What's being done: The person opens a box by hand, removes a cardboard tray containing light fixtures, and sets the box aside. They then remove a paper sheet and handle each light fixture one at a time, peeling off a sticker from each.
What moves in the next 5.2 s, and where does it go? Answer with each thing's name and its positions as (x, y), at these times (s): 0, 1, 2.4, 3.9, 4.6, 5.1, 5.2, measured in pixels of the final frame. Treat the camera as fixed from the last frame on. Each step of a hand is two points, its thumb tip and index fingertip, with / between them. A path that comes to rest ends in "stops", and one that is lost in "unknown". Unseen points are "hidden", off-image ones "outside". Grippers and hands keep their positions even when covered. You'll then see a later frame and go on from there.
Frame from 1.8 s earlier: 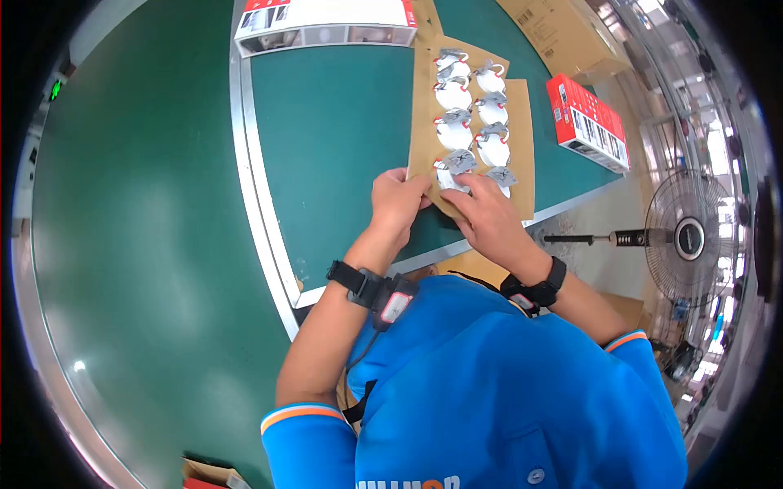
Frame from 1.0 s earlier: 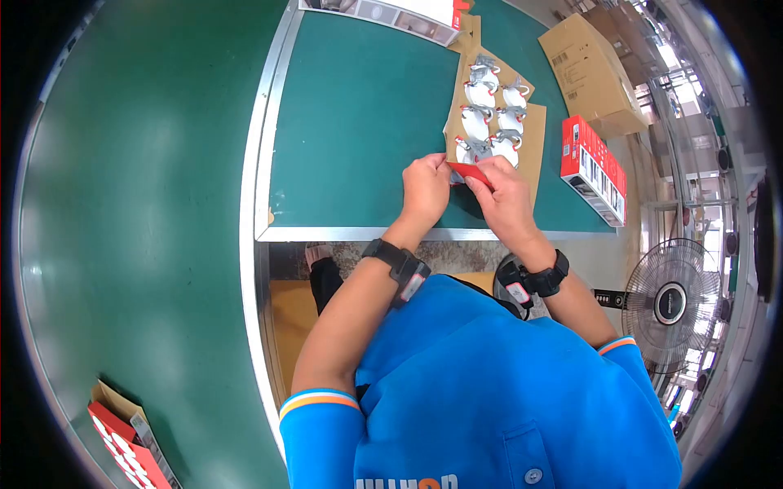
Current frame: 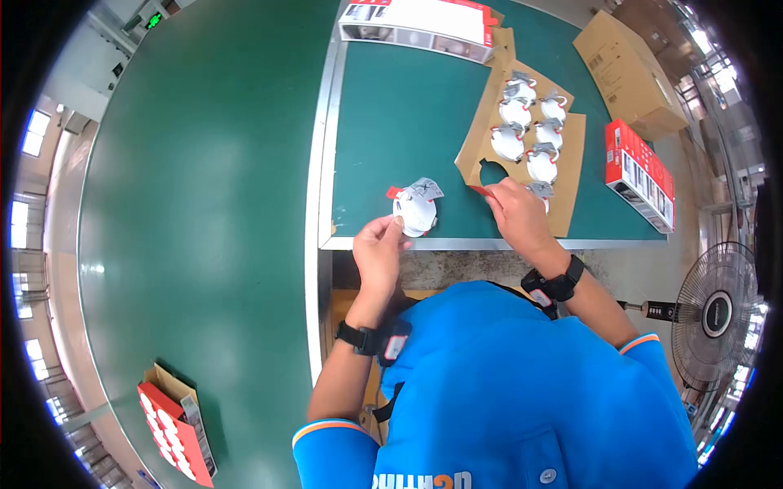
brown cardboard tray with round holes: (527, 149) (528, 149) (528, 149) (528, 149) (528, 138) (533, 120) (538, 117)
round white light fixture with red clips: (415, 213) (428, 243) (475, 236) (459, 226) (416, 210) (469, 189) (482, 183)
left hand: (397, 217)/(402, 217) (395, 234)/(396, 230) (457, 244)/(460, 226) (443, 231)/(429, 207) (406, 207)/(394, 197) (465, 190)/(452, 179) (475, 187)/(462, 175)
right hand: (489, 202)/(489, 192) (443, 252)/(433, 212) (486, 245)/(493, 232) (469, 234)/(468, 208) (496, 209)/(497, 201) (511, 187)/(510, 179) (515, 186)/(513, 176)

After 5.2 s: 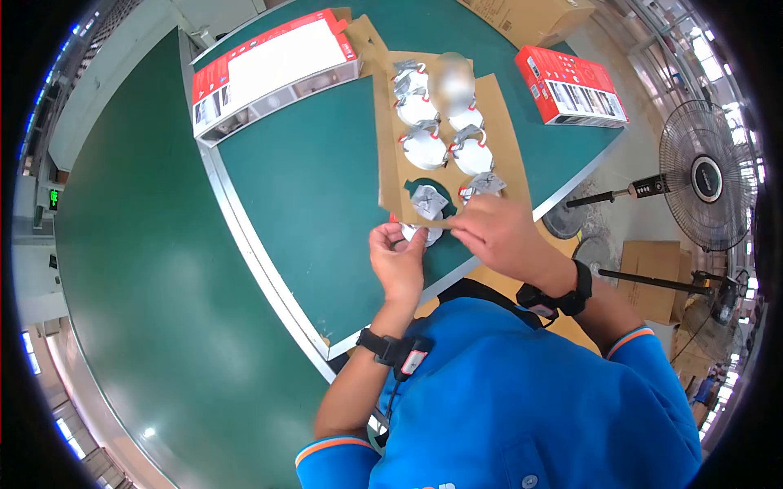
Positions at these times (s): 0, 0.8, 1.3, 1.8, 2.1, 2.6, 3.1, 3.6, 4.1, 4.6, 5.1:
round white light fixture with red clips: (423, 222) (430, 203) (429, 205) (429, 205) (428, 204) (428, 204) (428, 204) (428, 202) (428, 206) (434, 208) (434, 208)
left hand: (419, 231)/(400, 226) (432, 220)/(407, 206) (417, 225)/(414, 215) (415, 224)/(411, 211) (414, 225)/(409, 211) (411, 225)/(409, 209) (405, 214)/(406, 204) (373, 210)/(388, 204) (400, 221)/(402, 218) (400, 164)/(390, 158) (397, 161)/(390, 161)
right hand: (460, 234)/(453, 226) (460, 239)/(453, 230) (454, 244)/(444, 232) (456, 246)/(447, 233) (457, 246)/(448, 234) (457, 247)/(448, 234) (454, 246)/(445, 234) (452, 248)/(443, 237) (447, 255)/(437, 242) (438, 170)/(437, 164) (430, 138)/(426, 133)

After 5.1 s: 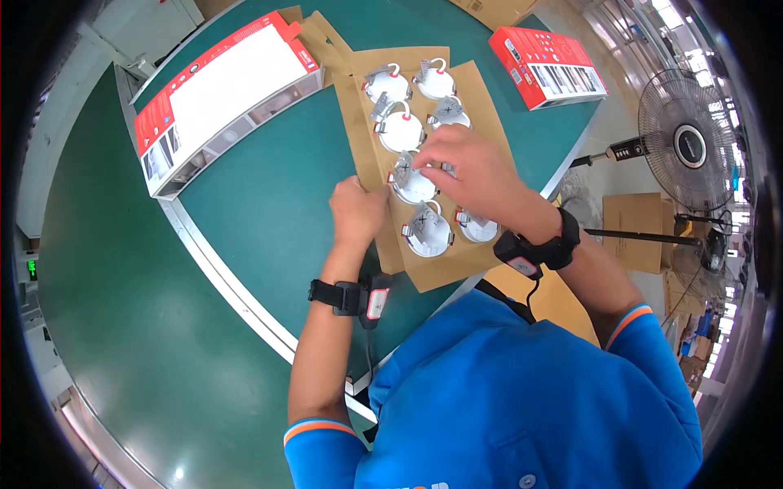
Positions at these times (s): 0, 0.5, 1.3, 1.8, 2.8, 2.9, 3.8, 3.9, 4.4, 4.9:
brown cardboard tray with round holes: (433, 156) (433, 156) (454, 153) (450, 152) (435, 152) (436, 150) (426, 142) (426, 142) (424, 140) (437, 135)
left hand: (384, 189)/(374, 187) (383, 201)/(372, 199) (394, 207)/(378, 204) (393, 208)/(378, 211) (394, 197)/(386, 188) (396, 197)/(387, 189) (369, 182)/(363, 189) (361, 159)/(354, 160) (366, 153)/(359, 146) (364, 140)/(359, 141)
right hand: (427, 173)/(421, 168) (472, 240)/(469, 233) (483, 266)/(482, 259) (480, 272)/(475, 257) (392, 199)/(394, 193) (389, 201)/(392, 197) (415, 136)/(412, 133) (400, 133)/(399, 131) (386, 139)/(389, 139) (462, 84)/(458, 78)

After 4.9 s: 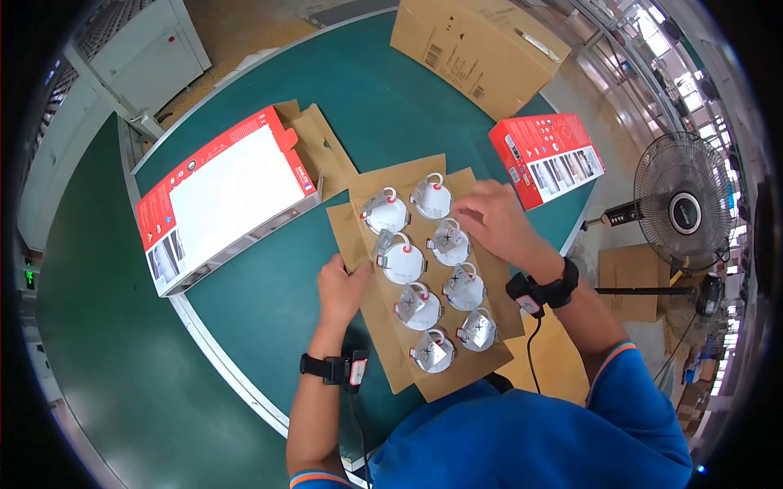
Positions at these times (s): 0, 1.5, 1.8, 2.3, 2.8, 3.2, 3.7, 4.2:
brown cardboard tray with round holes: (434, 274) (433, 278) (438, 281) (452, 286) (397, 335) (384, 353) (371, 341) (368, 333)
round white light fixture with red clips: (433, 352) (433, 352) (435, 352) (420, 362) (394, 407) (348, 403) (337, 394) (322, 385)
round white light fixture with red clips: (449, 246) (449, 246) (449, 245) (452, 255) (412, 313) (416, 334) (414, 334) (404, 346)
left hand: (365, 264)/(359, 260) (364, 264)/(353, 261) (380, 301)/(369, 289) (461, 385)/(448, 369) (501, 348)/(479, 337) (433, 366)/(422, 350) (441, 371)/(428, 358) (423, 377)/(420, 369)
right hand: (461, 219)/(458, 212) (461, 240)/(456, 223) (503, 240)/(498, 236) (472, 256)/(460, 249) (476, 249)/(461, 256) (491, 314)/(492, 322) (428, 338)/(401, 328) (437, 351)/(422, 352)

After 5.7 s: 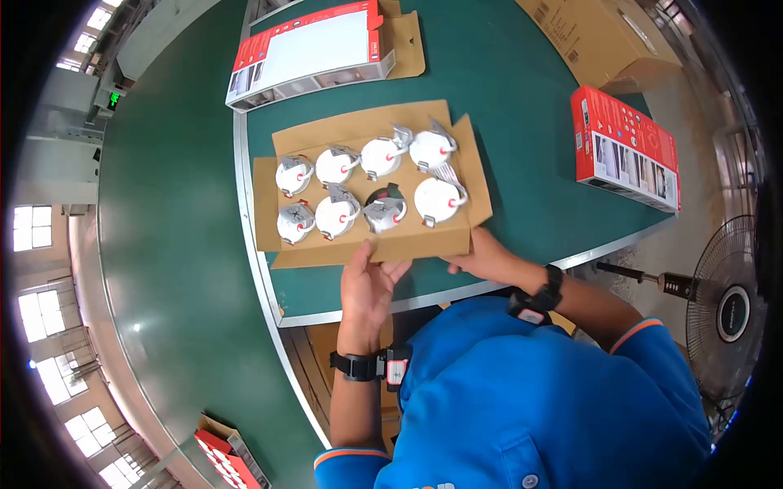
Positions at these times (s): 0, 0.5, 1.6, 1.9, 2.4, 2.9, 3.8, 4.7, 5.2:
round white light fixture with red clips: (384, 213) (386, 193) (486, 281) (440, 294) (426, 352) (420, 349) (431, 338) (423, 300) (436, 329)
left hand: (367, 241)/(385, 232) (378, 233)/(398, 220) (469, 307)/(475, 260) (436, 295)/(432, 254) (427, 350)/(414, 324) (415, 348)/(403, 329) (405, 342)/(406, 325) (394, 305)/(393, 302) (401, 328)/(396, 319)
right hand: (431, 248)/(429, 240) (409, 201)/(409, 196) (516, 261)/(511, 261) (472, 299)/(468, 298) (439, 344)/(424, 321) (435, 360)/(414, 320) (439, 360)/(412, 319) (416, 304)/(404, 272) (432, 348)/(413, 297)

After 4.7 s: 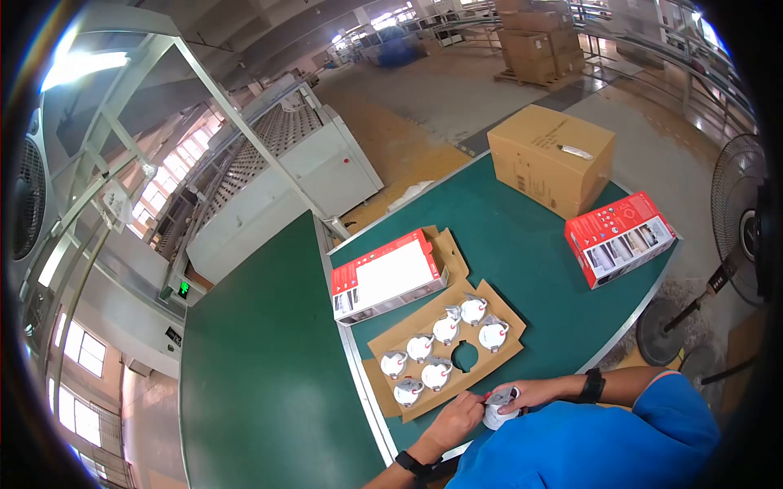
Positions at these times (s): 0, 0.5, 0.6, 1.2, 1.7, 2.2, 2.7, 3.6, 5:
round white light fixture with red clips: (500, 408) (512, 419) (509, 425) (504, 436) (507, 435) (507, 429) (508, 426) (510, 423) (510, 403)
left hand: (482, 414)/(480, 410) (489, 424)/(483, 415) (489, 431)/(486, 421) (493, 443)/(484, 432) (498, 445)/(489, 437) (497, 438)/(488, 429) (501, 433)/(494, 424) (500, 426)/(494, 419) (496, 404)/(494, 400)
right hand: (497, 413)/(486, 402) (513, 431)/(492, 406) (511, 438)/(493, 411) (507, 452)/(486, 419) (516, 445)/(490, 420) (516, 435)/(502, 414) (512, 433)/(504, 414) (513, 419)/(504, 412) (510, 412)/(506, 390)

